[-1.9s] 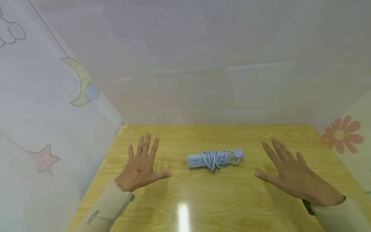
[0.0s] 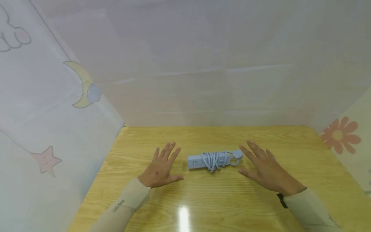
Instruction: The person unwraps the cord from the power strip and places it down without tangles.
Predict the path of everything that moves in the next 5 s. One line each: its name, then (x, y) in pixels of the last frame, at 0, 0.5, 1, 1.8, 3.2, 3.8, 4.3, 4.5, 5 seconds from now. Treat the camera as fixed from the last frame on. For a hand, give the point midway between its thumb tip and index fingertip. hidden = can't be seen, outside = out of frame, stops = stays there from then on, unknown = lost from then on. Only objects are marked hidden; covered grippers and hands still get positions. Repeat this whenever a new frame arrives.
white power strip with cord: (210, 160) (210, 160) (210, 160) (210, 160) (211, 160) (210, 162) (207, 165) (205, 167) (201, 170)
left hand: (185, 164) (190, 164) (193, 165) (196, 164) (199, 164) (200, 165) (197, 169) (196, 171) (191, 175)

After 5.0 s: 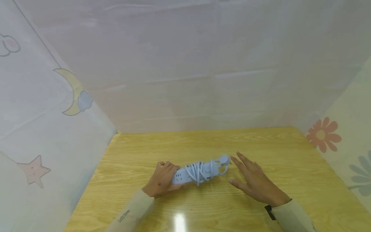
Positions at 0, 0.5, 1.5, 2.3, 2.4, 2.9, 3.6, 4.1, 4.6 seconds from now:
white power strip with cord: (195, 173) (195, 174) (198, 178) (193, 175) (192, 172) (192, 167) (190, 164) (191, 167) (194, 169)
right hand: (235, 170) (235, 166) (232, 165) (235, 169) (232, 172) (223, 183) (224, 181) (229, 167) (224, 164)

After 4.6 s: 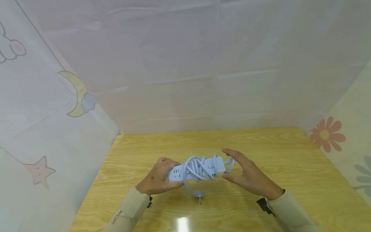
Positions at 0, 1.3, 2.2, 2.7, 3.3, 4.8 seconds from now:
white power strip with cord: (197, 169) (205, 175) (205, 172) (205, 171) (206, 167) (206, 165)
left hand: (187, 178) (193, 183) (192, 178) (189, 173) (199, 185) (186, 178)
right hand: (227, 164) (227, 174) (227, 174) (228, 171) (229, 168) unknown

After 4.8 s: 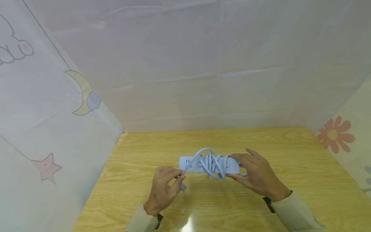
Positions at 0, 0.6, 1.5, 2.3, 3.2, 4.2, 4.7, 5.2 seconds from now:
left hand: (189, 177) (182, 168) (180, 165) (182, 168) (185, 174) (190, 188) (192, 195) (189, 191)

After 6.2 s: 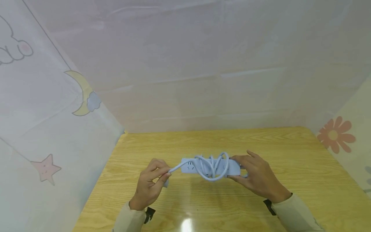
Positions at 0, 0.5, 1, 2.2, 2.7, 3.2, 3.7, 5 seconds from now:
white power strip with cord: (211, 166) (210, 169) (208, 174) (205, 180) (205, 177) (206, 174) (207, 168) (207, 165)
left hand: (175, 174) (169, 165) (170, 164) (175, 167) (181, 171) (185, 175) (188, 177) (193, 176)
right hand: (235, 168) (234, 170) (232, 175) (229, 177) (230, 175) (233, 173) (233, 170) (233, 167)

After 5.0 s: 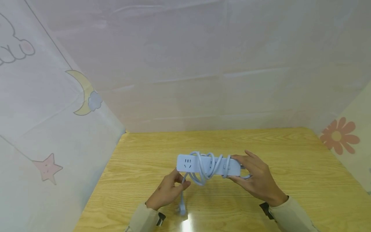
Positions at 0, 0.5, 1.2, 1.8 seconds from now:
left hand: (194, 176) (197, 189) (199, 196) unknown

